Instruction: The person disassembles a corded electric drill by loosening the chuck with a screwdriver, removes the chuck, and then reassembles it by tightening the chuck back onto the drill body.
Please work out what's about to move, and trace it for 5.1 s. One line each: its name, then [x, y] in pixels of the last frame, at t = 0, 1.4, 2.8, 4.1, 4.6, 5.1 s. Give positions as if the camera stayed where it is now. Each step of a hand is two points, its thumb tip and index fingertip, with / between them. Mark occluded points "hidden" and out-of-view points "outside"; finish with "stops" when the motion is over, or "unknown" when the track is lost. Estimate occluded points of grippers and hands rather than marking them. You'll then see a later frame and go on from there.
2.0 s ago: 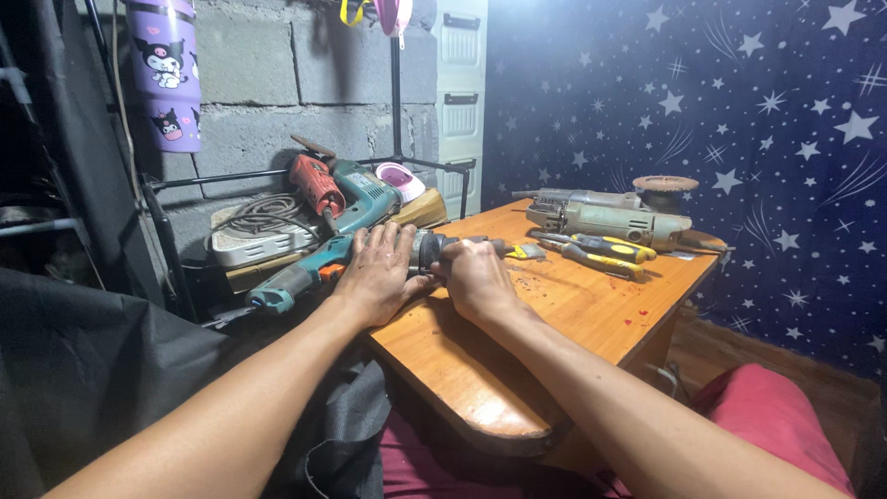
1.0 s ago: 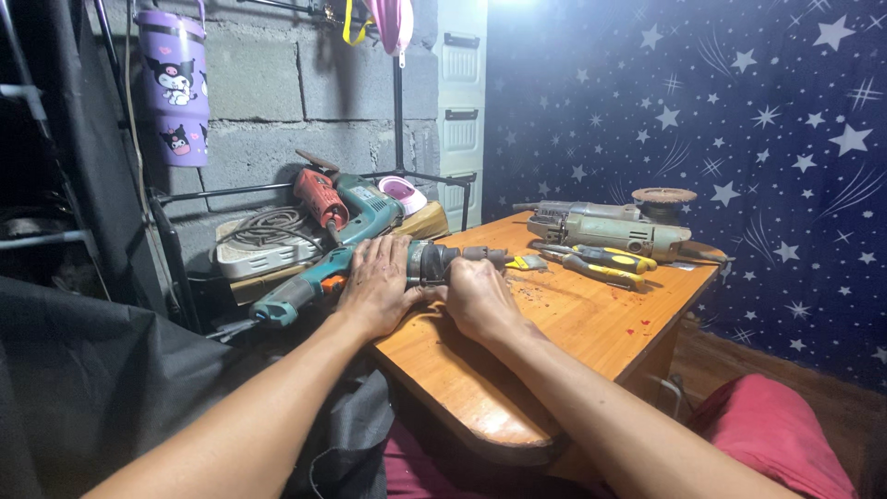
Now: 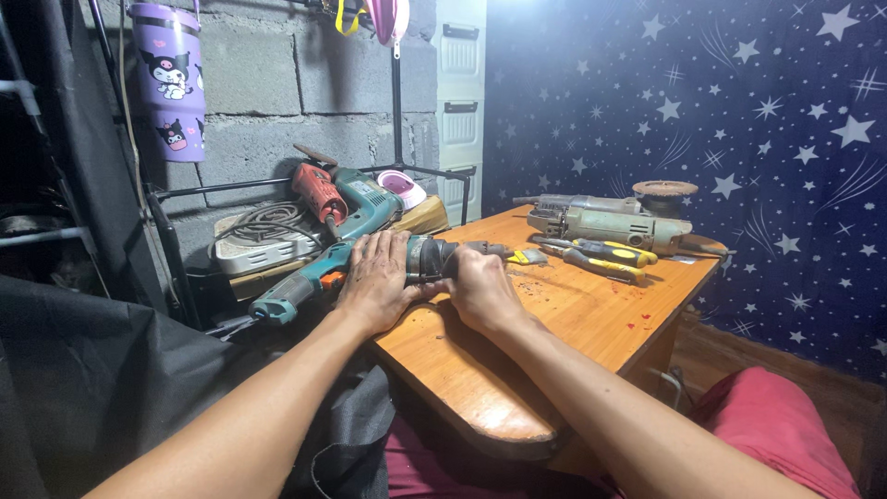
red-handled screwdriver: hidden [481, 288] [508, 301] [493, 291] stops
right hand: [439, 274]/[448, 271] [506, 300]/[513, 280] [518, 316]/[515, 294] [506, 301]/[498, 286] [516, 307]/[530, 295] [517, 304]/[532, 303]

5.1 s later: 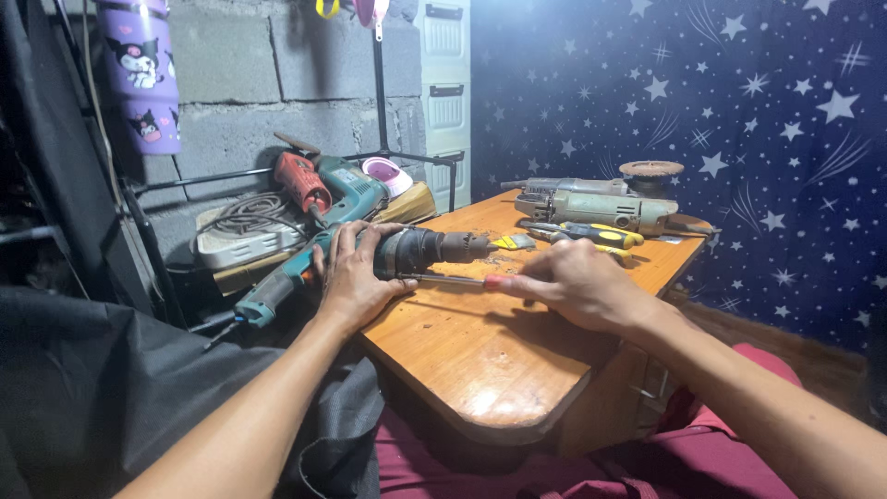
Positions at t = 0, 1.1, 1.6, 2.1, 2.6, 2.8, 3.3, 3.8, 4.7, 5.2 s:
left hand: [417, 290]/[395, 229] [417, 290]/[397, 228] [418, 288]/[397, 227] [418, 289]/[397, 228] [419, 289]/[398, 228] [418, 290]/[397, 229] [418, 290]/[397, 229] [417, 289]/[396, 228] [417, 291]/[394, 230] [329, 275]/[295, 240]
right hand: [510, 291]/[525, 290] [508, 283]/[517, 281] [494, 287]/[511, 281] [503, 290]/[518, 283] [509, 293]/[515, 288] [495, 282]/[504, 272] [509, 293]/[514, 289] [507, 299]/[524, 279] [500, 291]/[515, 282] [502, 300]/[512, 290]

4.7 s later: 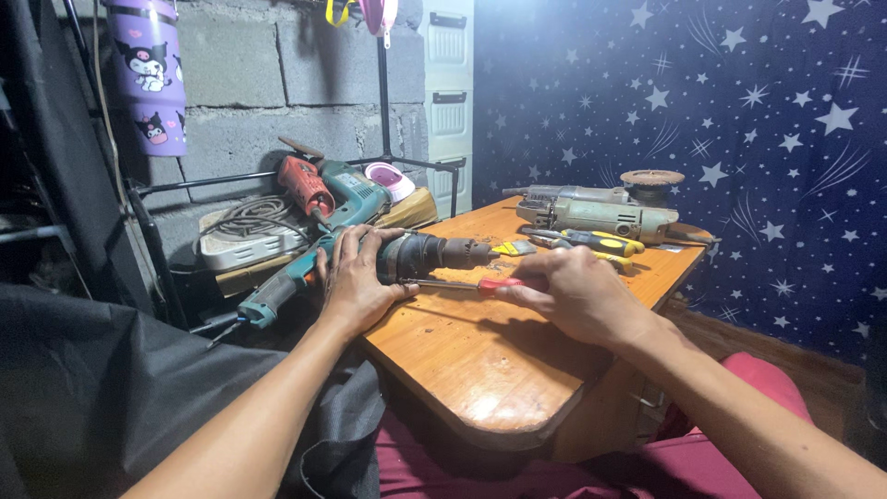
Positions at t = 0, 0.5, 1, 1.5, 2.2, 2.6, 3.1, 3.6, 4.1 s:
teal corded drill with black collar: [356, 255] [363, 252] [371, 243] [373, 245] stops
red-handled screwdriver: [484, 287] [480, 293] [453, 296] [456, 295] [455, 300] [454, 302] [456, 298] [463, 290] [458, 291]
left hand: [418, 295]/[396, 234] [331, 278]/[297, 242] [383, 245]/[374, 247] [405, 232]/[402, 266] [404, 233]/[398, 267] [402, 235]/[398, 268] [405, 235]/[403, 268] [357, 247]/[367, 219] [361, 283]/[392, 229]
right hand: [501, 296]/[515, 287] [502, 305]/[512, 295] [477, 322]/[494, 313] [465, 310]/[482, 293] [471, 319]/[490, 319] [467, 319]/[491, 328] [469, 312]/[492, 310] [478, 304]/[507, 293] [470, 306]/[483, 289]

